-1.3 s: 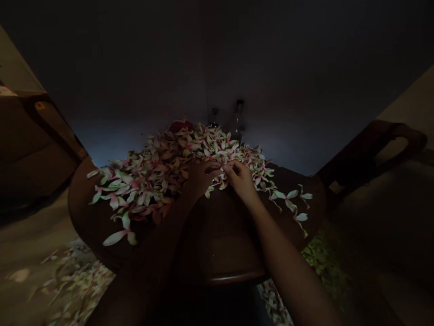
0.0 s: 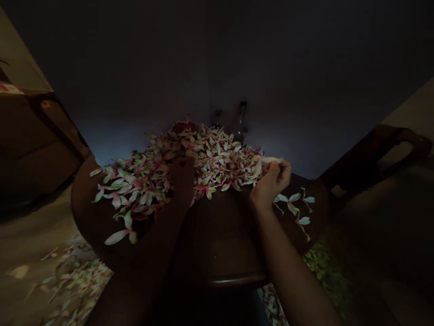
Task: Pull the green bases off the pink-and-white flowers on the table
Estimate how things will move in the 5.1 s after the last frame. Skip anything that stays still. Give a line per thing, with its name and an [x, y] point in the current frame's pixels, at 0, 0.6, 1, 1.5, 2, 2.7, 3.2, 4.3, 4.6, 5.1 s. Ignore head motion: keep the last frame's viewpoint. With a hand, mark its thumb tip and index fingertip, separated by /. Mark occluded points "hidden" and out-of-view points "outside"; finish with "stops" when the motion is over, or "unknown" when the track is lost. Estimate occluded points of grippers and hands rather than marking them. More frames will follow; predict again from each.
pink-and-white flower: hidden [219, 161] [224, 167] [227, 164] hidden hidden hidden hidden hidden hidden
pink-and-white flower: hidden hidden hidden hidden hidden [223, 167] [225, 168] [243, 165] [269, 164] hidden
left hand: [191, 160]/[194, 163] [215, 163]/[216, 164] [222, 171]/[224, 167] [205, 163]/[207, 164] [197, 160]/[198, 160] [223, 172]/[224, 168] [224, 170]/[225, 167] [194, 159]/[196, 162] [199, 158]/[200, 159] [214, 162]/[215, 163]
right hand: [274, 162]/[272, 162] [224, 167]/[225, 168] [226, 166]/[226, 171] [229, 165]/[228, 170] [280, 161]/[294, 162] [226, 166]/[226, 173] [226, 167]/[226, 171] [248, 162]/[246, 168] [273, 164]/[267, 171] [232, 166]/[233, 167]

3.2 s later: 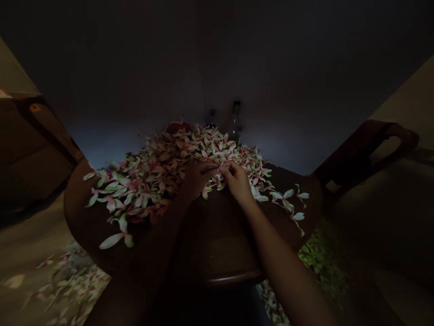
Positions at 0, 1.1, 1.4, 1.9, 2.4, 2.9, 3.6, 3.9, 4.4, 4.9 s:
pink-and-white flower: [220, 168] [237, 164] [262, 162] hidden hidden hidden hidden hidden hidden hidden
pink-and-white flower: hidden hidden hidden [210, 161] [218, 168] [218, 167] hidden hidden hidden hidden
left hand: [218, 170]/[220, 167] [189, 159]/[192, 162] [194, 158]/[196, 160] [209, 162]/[210, 163] [218, 171]/[219, 165] [216, 166]/[219, 167] [206, 160]/[208, 162] [212, 162]/[217, 165] [203, 156]/[214, 161] [203, 157]/[214, 162]
right hand: [221, 166]/[221, 171] [242, 161]/[240, 167] [266, 162]/[261, 169] [226, 166]/[228, 166] [220, 166]/[220, 170] [219, 167]/[219, 170] unknown

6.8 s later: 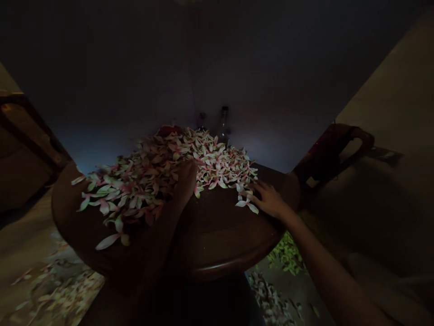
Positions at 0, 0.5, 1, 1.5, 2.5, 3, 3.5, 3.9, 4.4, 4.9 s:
bunch of pink-and-white flowers: [246, 201] [243, 201] [243, 203] [305, 237] hidden hidden hidden hidden hidden hidden
right hand: [250, 196]/[249, 185] [244, 203]/[244, 186] [239, 209]/[234, 200] [301, 240]/[300, 235] [312, 238]/[323, 231] [210, 160]/[209, 154] [214, 161]/[208, 160] [204, 166]/[206, 161] [202, 166]/[198, 163] [204, 163]/[200, 162]

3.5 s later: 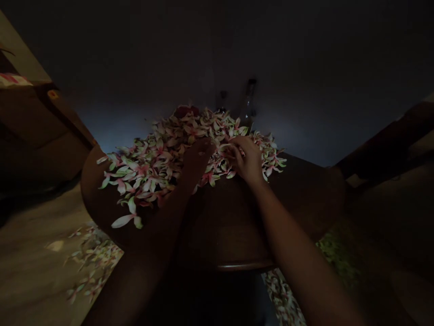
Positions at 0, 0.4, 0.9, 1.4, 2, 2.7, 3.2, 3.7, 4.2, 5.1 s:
left hand: [214, 146]/[213, 142] [214, 146]/[213, 142] [211, 144]/[211, 143] [211, 145]/[213, 143] [217, 151]/[217, 151] [216, 155]/[220, 158] [218, 150]/[219, 158] [220, 150]/[218, 163] [215, 148]/[212, 159] [225, 154]/[224, 158]
right hand: [234, 146]/[227, 145] [222, 152]/[224, 146] [219, 151]/[215, 149] [222, 149]/[217, 147] [225, 149]/[221, 142] [228, 145]/[225, 155] [227, 142]/[225, 151] [227, 145]/[228, 155] [218, 155]/[216, 151] [230, 146]/[232, 145]

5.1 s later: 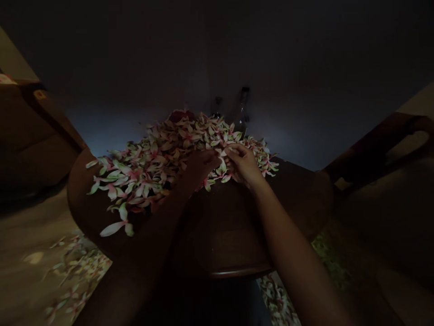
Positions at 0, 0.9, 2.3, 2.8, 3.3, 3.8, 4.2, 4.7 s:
pink-and-white flower: [223, 154] [222, 154] [218, 156] [225, 146] [230, 144] [233, 149] [214, 157] [213, 157]
left hand: [220, 157]/[219, 161] [220, 160]/[220, 162] [217, 158]/[215, 168] [202, 154]/[205, 158] [191, 152]/[194, 156] [195, 146]/[194, 150] [203, 153]/[203, 148] [207, 153]/[203, 151]
right hand: [225, 150]/[226, 149] [219, 156]/[220, 153] [220, 155]/[217, 159] [224, 148]/[225, 153] [239, 142]/[236, 148] [242, 140]/[230, 140] [207, 159]/[208, 152] [211, 158]/[211, 163]

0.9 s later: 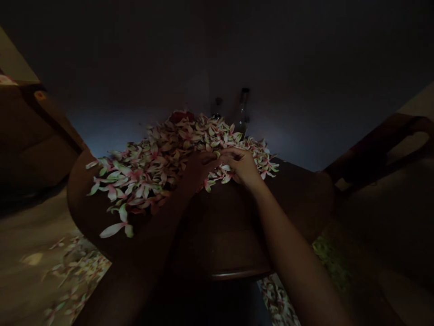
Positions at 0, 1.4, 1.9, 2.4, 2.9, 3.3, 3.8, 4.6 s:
pink-and-white flower: [222, 155] [218, 157] [225, 147] [230, 145] [233, 150] [214, 158] [213, 158] [225, 155]
left hand: [220, 161]/[220, 163] [217, 159]/[215, 168] [203, 155]/[205, 159] [192, 153]/[194, 157] [195, 147]/[194, 151] [203, 154]/[203, 149] [207, 154]/[204, 152] [189, 141]/[185, 147]
right hand: [219, 157]/[220, 154] [220, 156]/[217, 160] [224, 149]/[225, 154] [239, 143]/[237, 149] [242, 141]/[230, 141] [207, 160]/[208, 152] [211, 159]/[211, 164] [233, 150]/[233, 164]

